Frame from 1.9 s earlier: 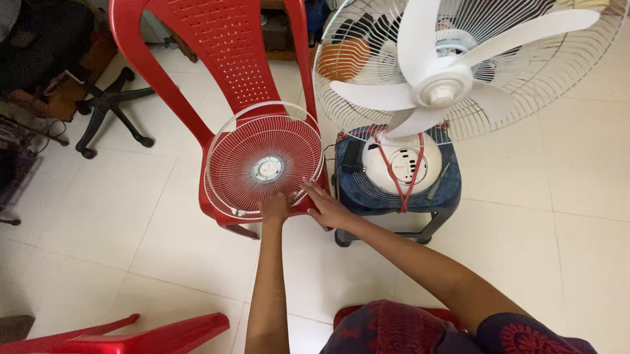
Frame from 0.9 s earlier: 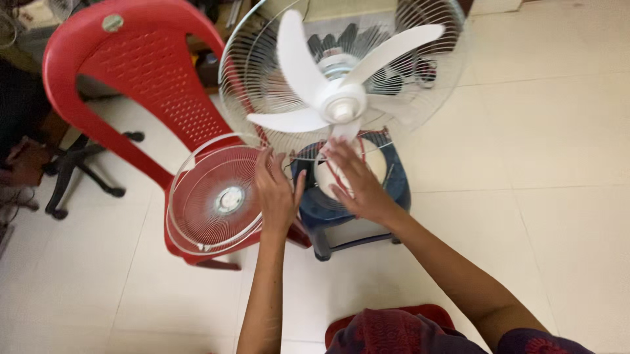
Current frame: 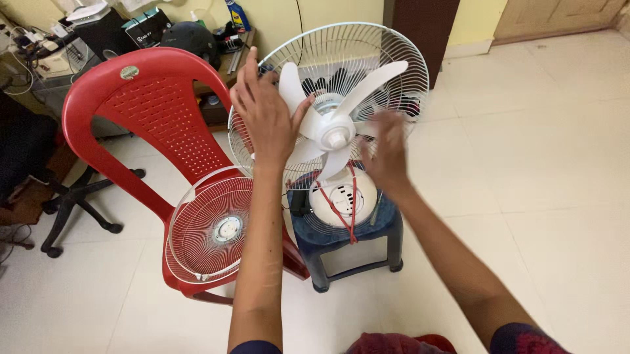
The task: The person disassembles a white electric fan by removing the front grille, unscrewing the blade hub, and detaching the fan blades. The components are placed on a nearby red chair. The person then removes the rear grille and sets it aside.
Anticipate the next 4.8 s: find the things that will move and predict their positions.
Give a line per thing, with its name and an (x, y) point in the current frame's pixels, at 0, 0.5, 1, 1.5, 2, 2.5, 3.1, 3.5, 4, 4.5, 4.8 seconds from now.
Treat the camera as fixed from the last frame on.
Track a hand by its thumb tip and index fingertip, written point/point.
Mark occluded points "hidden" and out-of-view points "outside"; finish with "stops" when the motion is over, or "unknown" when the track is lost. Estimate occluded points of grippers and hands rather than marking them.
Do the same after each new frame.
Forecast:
left hand: (315, 95)/(273, 75) (300, 91)/(274, 86) (302, 92)/(276, 91) (293, 95)/(278, 85) stops
right hand: (359, 138)/(375, 108) (327, 150)/(331, 139) (326, 151)/(334, 142) (328, 155)/(340, 140) (328, 153)/(342, 139) (332, 157)/(334, 140) (333, 156)/(338, 137) (340, 156)/(331, 140) stops

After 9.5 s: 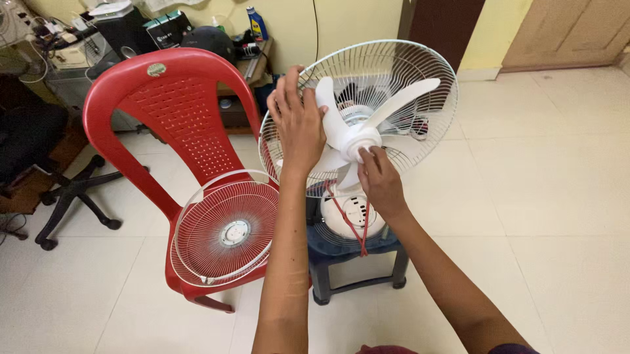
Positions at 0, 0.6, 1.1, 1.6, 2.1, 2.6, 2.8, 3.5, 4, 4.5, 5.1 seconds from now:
white blade hub cap: (364, 148) (364, 152) (365, 152) (347, 202) (325, 243) (329, 239) stops
left hand: (328, 106)/(313, 96) (328, 107)/(312, 97) (328, 106)/(311, 97) (327, 106)/(312, 94) (328, 108)/(314, 95) (331, 103)/(312, 95) (315, 106)/(309, 86) (267, 166)/(259, 132) (264, 162)/(262, 136) (266, 164)/(263, 136) (264, 167)/(261, 141)
right hand: (359, 166)/(362, 149) (356, 162)/(366, 149) (357, 163)/(364, 149) (344, 212)/(351, 196) (328, 246)/(322, 239) (355, 167)/(352, 143) (362, 159)/(347, 135) (360, 163)/(372, 125) (350, 162)/(360, 128) (356, 160)/(347, 136) (360, 164)/(344, 146)

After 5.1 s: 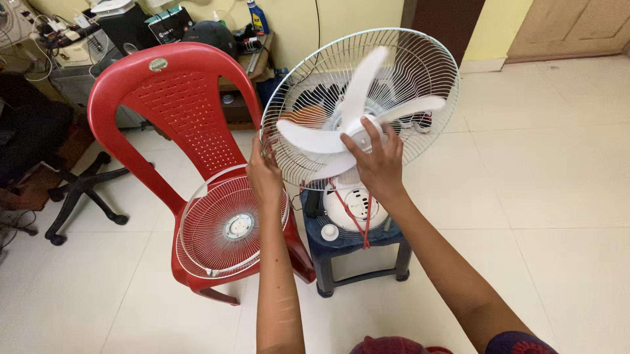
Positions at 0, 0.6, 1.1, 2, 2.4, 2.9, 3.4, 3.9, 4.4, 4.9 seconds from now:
left hand: (265, 158)/(262, 133) (266, 157)/(260, 130) (266, 156)/(263, 129) (296, 86)/(285, 63) (330, 114)/(309, 86) (349, 110)/(315, 89) (349, 102)/(317, 86) (339, 98)/(305, 73) (340, 98)/(307, 83) (335, 97)/(312, 89)
right hand: (361, 153)/(344, 136) (348, 149)/(375, 121) (350, 155)/(353, 120) (367, 149)/(349, 128) (356, 155)/(356, 123) (348, 148)/(381, 117) (360, 152)/(358, 120) (352, 156)/(365, 125) (350, 156)/(380, 123) (357, 156)/(360, 121)

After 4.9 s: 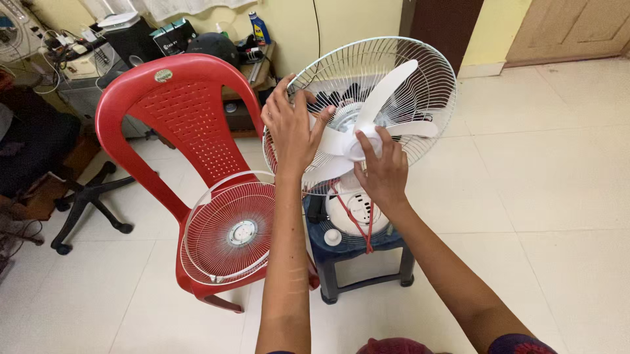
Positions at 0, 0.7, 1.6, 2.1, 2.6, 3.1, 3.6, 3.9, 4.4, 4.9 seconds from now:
white five-blade fan propeller: (363, 142) (363, 142) (367, 149) (366, 154) (260, 189) (236, 237) (243, 229) stops
left hand: (334, 107)/(311, 99) (329, 103)/(311, 106) (298, 142)/(284, 123) (312, 171)/(298, 153) (204, 230)/(203, 225) (221, 271)/(221, 273) (259, 249)/(238, 252) (268, 184)/(237, 180) (337, 88)/(322, 46) (328, 77)/(323, 48)
right hand: (358, 163)/(359, 129) (366, 168)/(360, 132) (361, 170)/(373, 132) (350, 172)/(385, 134) (312, 208)/(329, 167) (323, 206)/(326, 189) (360, 202)/(364, 182) (363, 201)/(368, 174) (345, 144)/(365, 120) (349, 145)/(352, 125)

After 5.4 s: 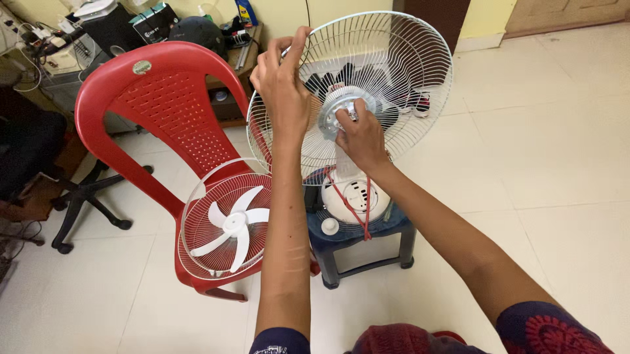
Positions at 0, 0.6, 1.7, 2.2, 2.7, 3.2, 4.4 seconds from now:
left hand: (292, 70)/(306, 28) (291, 72)/(303, 27) (262, 112)/(266, 88) (260, 110)/(263, 87) (269, 101)/(251, 78) (345, 44)/(331, 16) (305, 64)/(323, 18)
right hand: (341, 133)/(341, 117) (346, 131)/(340, 119) (343, 129)/(339, 118) (346, 125)/(332, 121) (338, 130)/(355, 106) (339, 129)/(349, 113) (342, 131)/(350, 109)

